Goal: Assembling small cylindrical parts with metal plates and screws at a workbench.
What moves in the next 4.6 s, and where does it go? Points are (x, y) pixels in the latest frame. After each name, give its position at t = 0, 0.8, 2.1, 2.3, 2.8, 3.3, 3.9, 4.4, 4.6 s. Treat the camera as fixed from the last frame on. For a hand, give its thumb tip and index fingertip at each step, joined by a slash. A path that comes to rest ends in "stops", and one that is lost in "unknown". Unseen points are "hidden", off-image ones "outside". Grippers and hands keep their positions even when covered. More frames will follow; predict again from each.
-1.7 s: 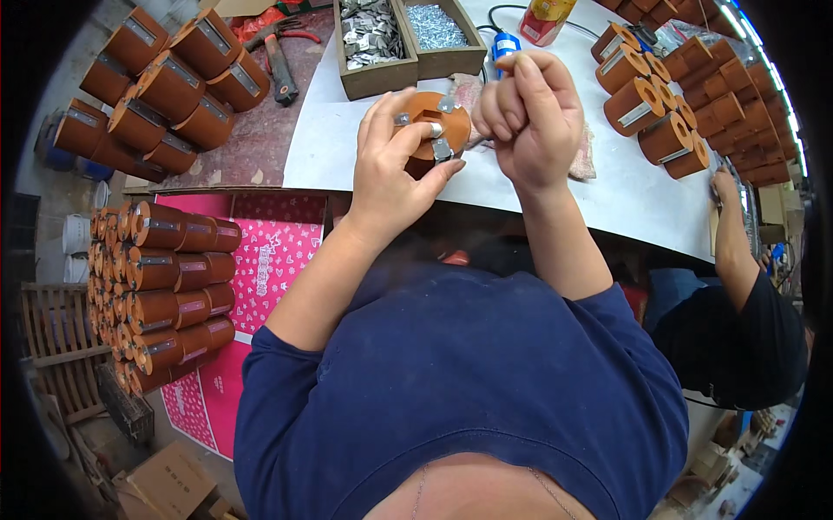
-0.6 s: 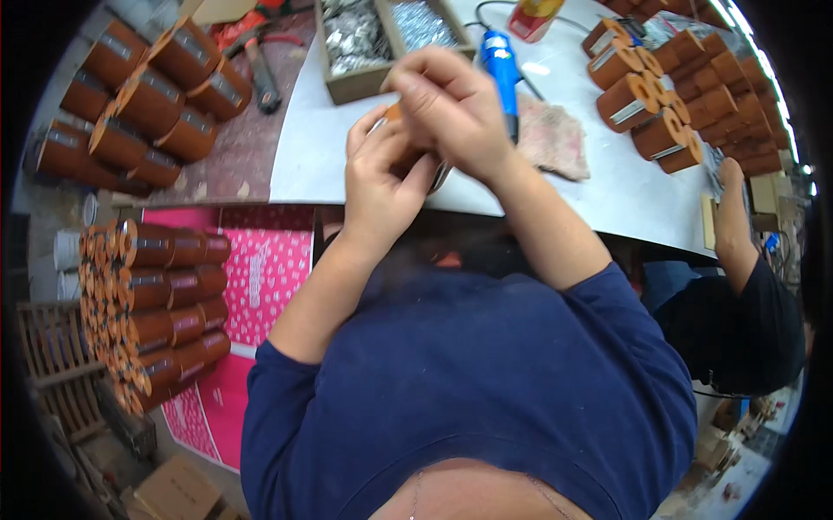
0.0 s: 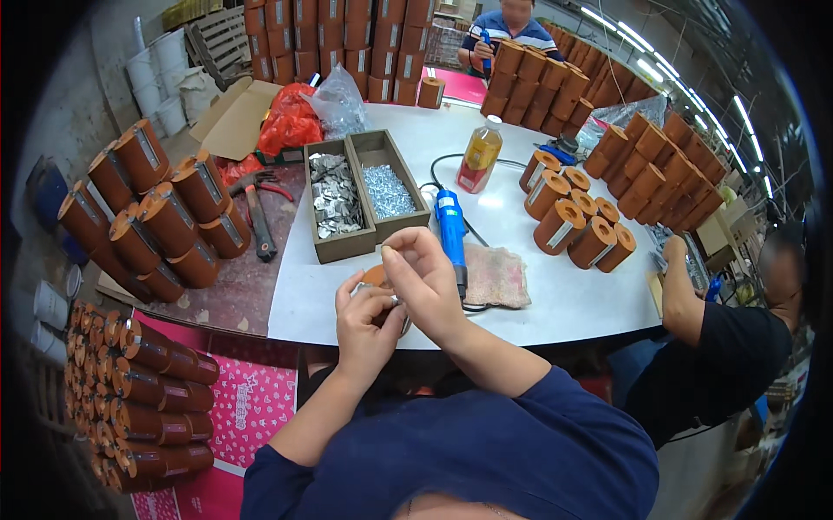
brown wooden cylinder with metal plates: (381, 295) (377, 297) (378, 318) (377, 321) (379, 318) (380, 321) (378, 321) (384, 320) (376, 309)
left hand: (402, 308)/(393, 309) (403, 309)/(396, 310) (400, 321)/(390, 303) (398, 323)/(387, 305) (391, 321)/(382, 300) (388, 318)/(374, 297) (387, 316)/(377, 291) (398, 318)/(384, 286) (382, 323)/(369, 280)
right hand: (385, 254)/(387, 245) (373, 249)/(375, 249) (364, 247)/(362, 253) (360, 250)/(356, 257) (350, 253)/(349, 261) (347, 256)/(350, 262) (345, 256)/(349, 263) (348, 264)/(350, 268) (329, 277)/(330, 274)

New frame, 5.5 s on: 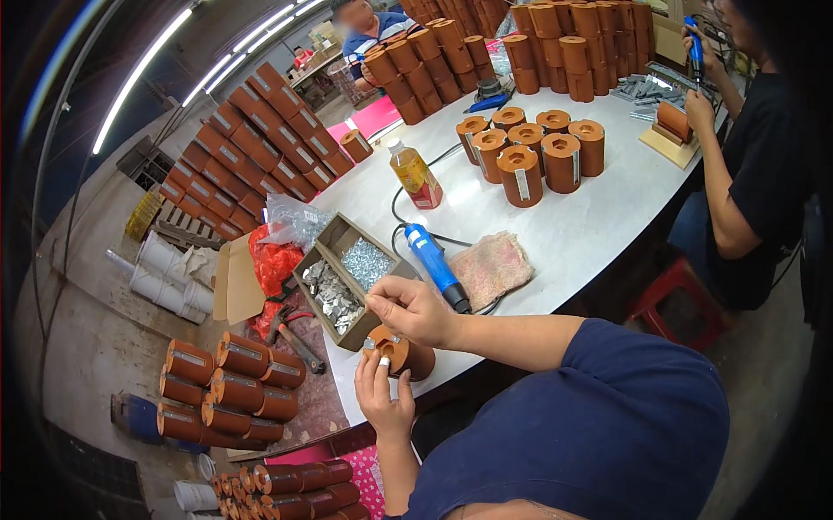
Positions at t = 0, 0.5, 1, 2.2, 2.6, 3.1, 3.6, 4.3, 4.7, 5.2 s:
thin dark metal hand tool: hidden hidden (410, 333) (412, 329) (410, 328) (383, 346) (401, 330) (537, 291) hidden hidden
left hand: (403, 372)/(387, 361) (406, 371)/(387, 361) (420, 353)/(392, 351) (406, 362)/(394, 357) (410, 359)/(386, 349) (418, 355)/(389, 347) (415, 354)/(393, 347) (407, 359)/(393, 353) (417, 351)/(392, 347) (412, 345)/(391, 346)
right hand: (370, 301)/(369, 308) (366, 300)/(368, 308) (382, 288)/(381, 298) (377, 282)/(377, 294) (380, 271)/(383, 286) (356, 296)/(354, 307) (376, 269)/(372, 281) (523, 232)/(521, 244) (576, 357)/(584, 350) (572, 317)/(582, 322)

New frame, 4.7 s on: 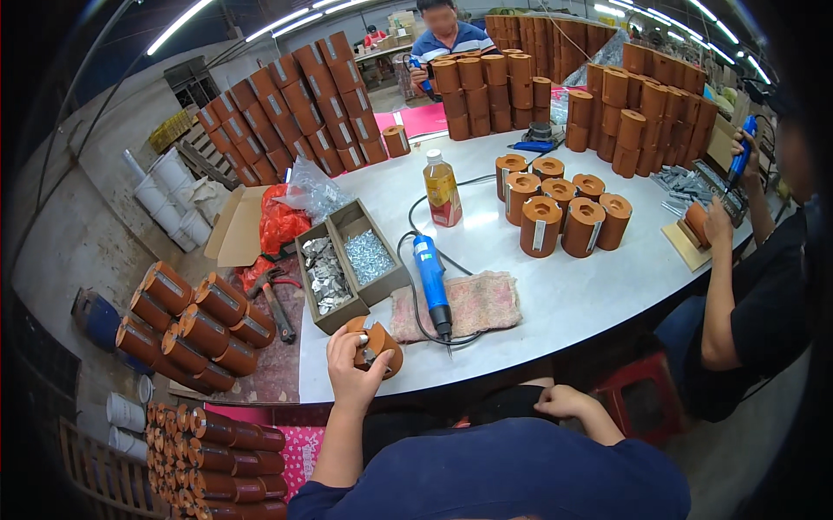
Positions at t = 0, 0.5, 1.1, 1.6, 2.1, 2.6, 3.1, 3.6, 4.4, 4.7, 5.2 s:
brown wooden cylinder with metal plates: (375, 348) (373, 348) (376, 342) (378, 342) (375, 344) (366, 352) (368, 352) (361, 356) (361, 356) (371, 365) (367, 377)
left hand: (388, 354)/(366, 342) (385, 348)/(366, 342) (391, 345)/(369, 340) (397, 354)/(374, 346) (394, 360)/(370, 346) (384, 369)/(362, 353) (392, 365)/(360, 351) (385, 369)/(347, 353) (382, 370)/(362, 359) stops
right hand: (531, 410)/(541, 406) (540, 372)/(548, 379) (554, 384)/(559, 391) (543, 390)/(548, 392) (560, 389)/(554, 387) (401, 296)/(377, 279) (364, 291)/(353, 281) (371, 281)/(359, 277) (344, 311)/(337, 301) (328, 330)/(318, 325) (322, 331)/(320, 326)

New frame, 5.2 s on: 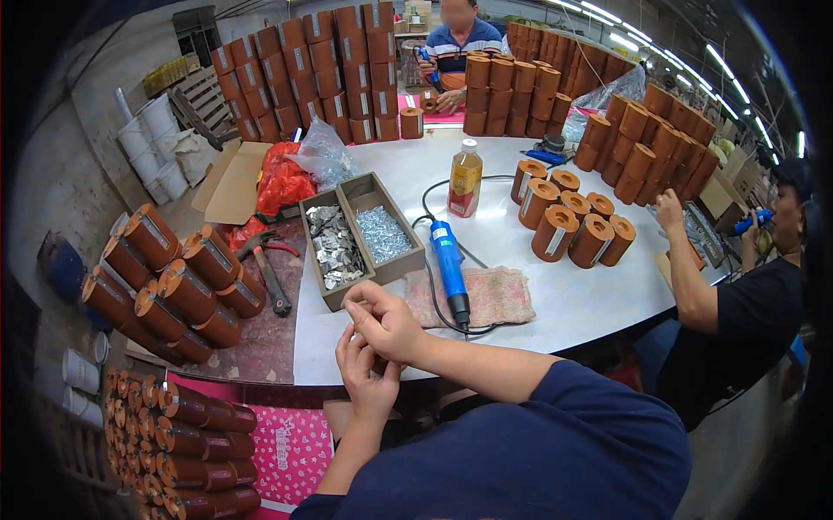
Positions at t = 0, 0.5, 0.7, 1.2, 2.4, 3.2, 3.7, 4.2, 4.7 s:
brown wooden cylinder with metal plates: (381, 361) (383, 357) (382, 359) (375, 363) (383, 335) (313, 368) outside (253, 515) hidden
thin dark metal hand tool: hidden hidden hidden hidden (378, 346) (473, 330) (438, 342) (429, 356) (452, 360)
left hand: (402, 353)/(385, 341) (400, 352)/(384, 336) (400, 353)/(384, 337) (397, 353)/(379, 335) (406, 354)/(388, 339) (341, 388)/(301, 371) outside (255, 511)/(244, 519) (155, 484)/(143, 499)
right hand: (347, 308)/(343, 302) (354, 332)/(336, 316) (350, 323)/(345, 307) (344, 305)/(346, 297) (360, 299)/(352, 304) (504, 269)/(483, 273) (454, 277)/(434, 285) (437, 296)/(418, 300) (460, 305)/(454, 309)

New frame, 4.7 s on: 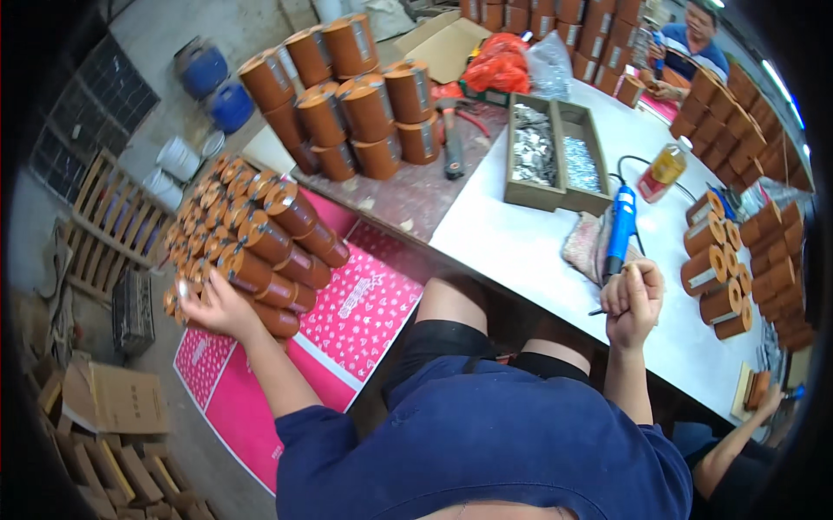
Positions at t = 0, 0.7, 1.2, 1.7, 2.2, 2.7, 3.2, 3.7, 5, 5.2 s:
brown wooden cylinder with metal plates: (407, 91) (405, 96) (510, 145) (549, 246) (537, 254) stops
thin dark metal hand tool: (597, 312) (635, 347) (632, 345) hidden hidden hidden hidden hidden hidden hidden
left hand: (209, 270)/(183, 280) (411, 91)/(389, 74) (490, 164)/(488, 136) (554, 249)/(560, 205) (560, 241)/(558, 218) (559, 255)/(558, 220) (547, 244)/(549, 218) (551, 240)/(548, 220) (553, 228)/(548, 222) (552, 228)/(547, 222)
right hand: (635, 268)/(628, 269) (665, 314)/(661, 313) (657, 310)/(655, 310) (551, 371)/(554, 374) (534, 377)/(535, 383) (536, 378)/(537, 383) (528, 371)/(530, 374) stops

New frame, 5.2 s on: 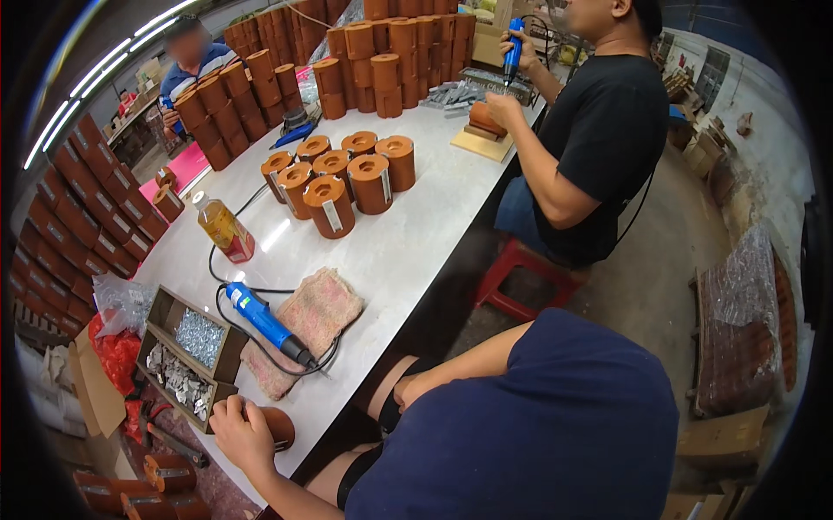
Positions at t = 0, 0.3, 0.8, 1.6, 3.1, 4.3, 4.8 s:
left hand: (247, 405)/(243, 405) (249, 406)/(242, 404) (249, 405)/(243, 404) (263, 412)/(216, 411) (295, 414)/(271, 419) (298, 414)/(273, 419) (286, 414)/(275, 417)
right hand: (398, 416)/(408, 410) (399, 416)/(408, 411) (400, 416)/(408, 410) (411, 408)/(418, 399) (226, 372)/(220, 391) (218, 399)/(221, 415) (216, 418)/(224, 427)

